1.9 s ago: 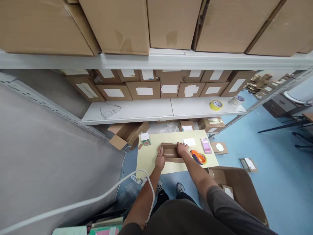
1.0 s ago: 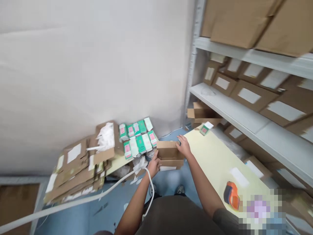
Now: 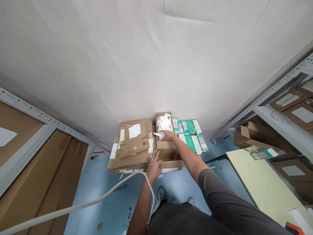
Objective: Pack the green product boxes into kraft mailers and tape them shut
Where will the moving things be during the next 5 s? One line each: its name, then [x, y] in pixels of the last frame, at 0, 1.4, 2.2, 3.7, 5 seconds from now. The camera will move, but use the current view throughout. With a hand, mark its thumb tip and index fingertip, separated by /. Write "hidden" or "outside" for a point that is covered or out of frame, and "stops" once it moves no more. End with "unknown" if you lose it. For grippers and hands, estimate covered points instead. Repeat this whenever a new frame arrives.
small kraft mailer box: [169, 157] [216, 158] [283, 180] [278, 174] [288, 180]
green product box: [264, 155] [264, 155] [264, 155] [275, 150] [275, 179]
white paper padding strips: [160, 135] [216, 160] [281, 180] [278, 171] hidden
left hand: [162, 167]/[163, 165] [204, 165]/[206, 165] [259, 172]/[261, 173] [279, 145]/[287, 142] [270, 174]/[273, 175]
right hand: [162, 141]/[159, 131] [221, 160]/[219, 151] [301, 196]/[307, 191] [277, 157]/[289, 155] [298, 191]/[307, 187]

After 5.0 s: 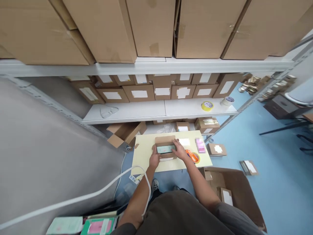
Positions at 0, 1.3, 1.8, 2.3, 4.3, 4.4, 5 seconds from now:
small kraft mailer box: [166, 149] outside outside outside [162, 155] stops
green product box: [165, 149] outside outside outside [163, 153] stops
left hand: [160, 158]/[162, 155] outside outside outside [153, 159]/[151, 152] [156, 161]/[154, 152] [156, 158]/[155, 153]
right hand: [172, 150]/[171, 141] outside outside outside [177, 159]/[180, 151] [176, 158]/[180, 151] [171, 160]/[171, 153]

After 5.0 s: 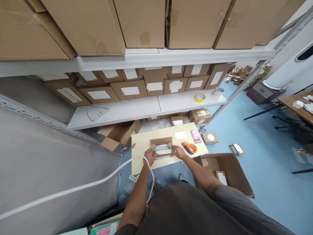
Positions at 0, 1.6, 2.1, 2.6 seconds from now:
orange and blue tape dispenser: [189, 148] [189, 146] [179, 141] [163, 150]
right hand: [172, 154]/[170, 147] [187, 150]/[187, 147] [179, 145]/[179, 141] [163, 152]/[163, 150]

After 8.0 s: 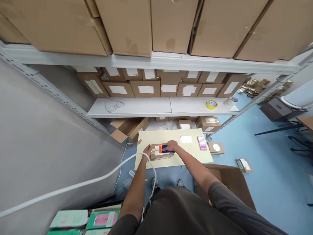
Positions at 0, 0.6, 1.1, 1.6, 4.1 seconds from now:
small kraft mailer box: [160, 151] [170, 151] [175, 150] [162, 150] [167, 140]
orange and blue tape dispenser: [166, 149] [176, 150] [203, 150] [171, 146] [188, 151]
left hand: [151, 146]/[149, 144] [166, 148]/[160, 145] [170, 147]/[165, 144] [154, 144]/[154, 145] [167, 149]/[164, 146]
right hand: [162, 152]/[167, 147] [173, 152]/[177, 148] [200, 149]/[204, 148] [168, 149]/[173, 145] [171, 151]/[171, 149]

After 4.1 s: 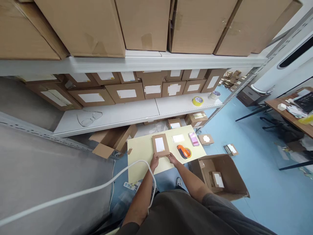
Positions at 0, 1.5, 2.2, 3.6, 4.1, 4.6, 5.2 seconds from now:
white shipping label: [179, 138] [177, 139] [181, 135] [170, 142] [167, 139] [162, 141] [156, 142]
left hand: [162, 154]/[158, 151] [157, 155]/[152, 149] [182, 134]/[181, 134] [173, 141]/[171, 140] [169, 139]/[166, 140] [163, 140]/[161, 140] [158, 148]/[157, 144]
right hand: [166, 156]/[166, 153] [178, 139]/[182, 137] [182, 138]/[182, 136] [176, 136]/[176, 136] [185, 137]/[179, 135] [175, 137]/[174, 137] [159, 149]/[161, 151]

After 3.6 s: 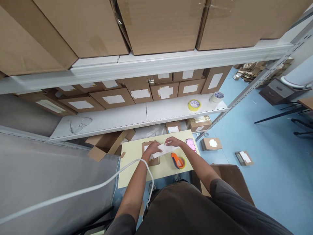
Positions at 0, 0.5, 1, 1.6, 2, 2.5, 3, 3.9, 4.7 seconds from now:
white shipping label: [158, 151] [156, 148] [147, 152] [136, 156] [140, 160] [144, 161] [145, 165] [164, 156] [155, 144]
left hand: [163, 151]/[161, 149] [158, 148]/[155, 149] [148, 151]/[147, 150] [139, 161]/[139, 156] [142, 163]/[144, 157] [148, 162]/[148, 156] [146, 159]/[148, 158] [165, 156]/[164, 154] [148, 144]/[146, 142]
right hand: [166, 146]/[165, 146] [179, 145]/[173, 143] [164, 147]/[163, 147] [138, 163]/[142, 165] [141, 163]/[142, 163] [145, 161]/[147, 162] [146, 161]/[148, 162] [165, 157]/[167, 157] [184, 152]/[187, 152]

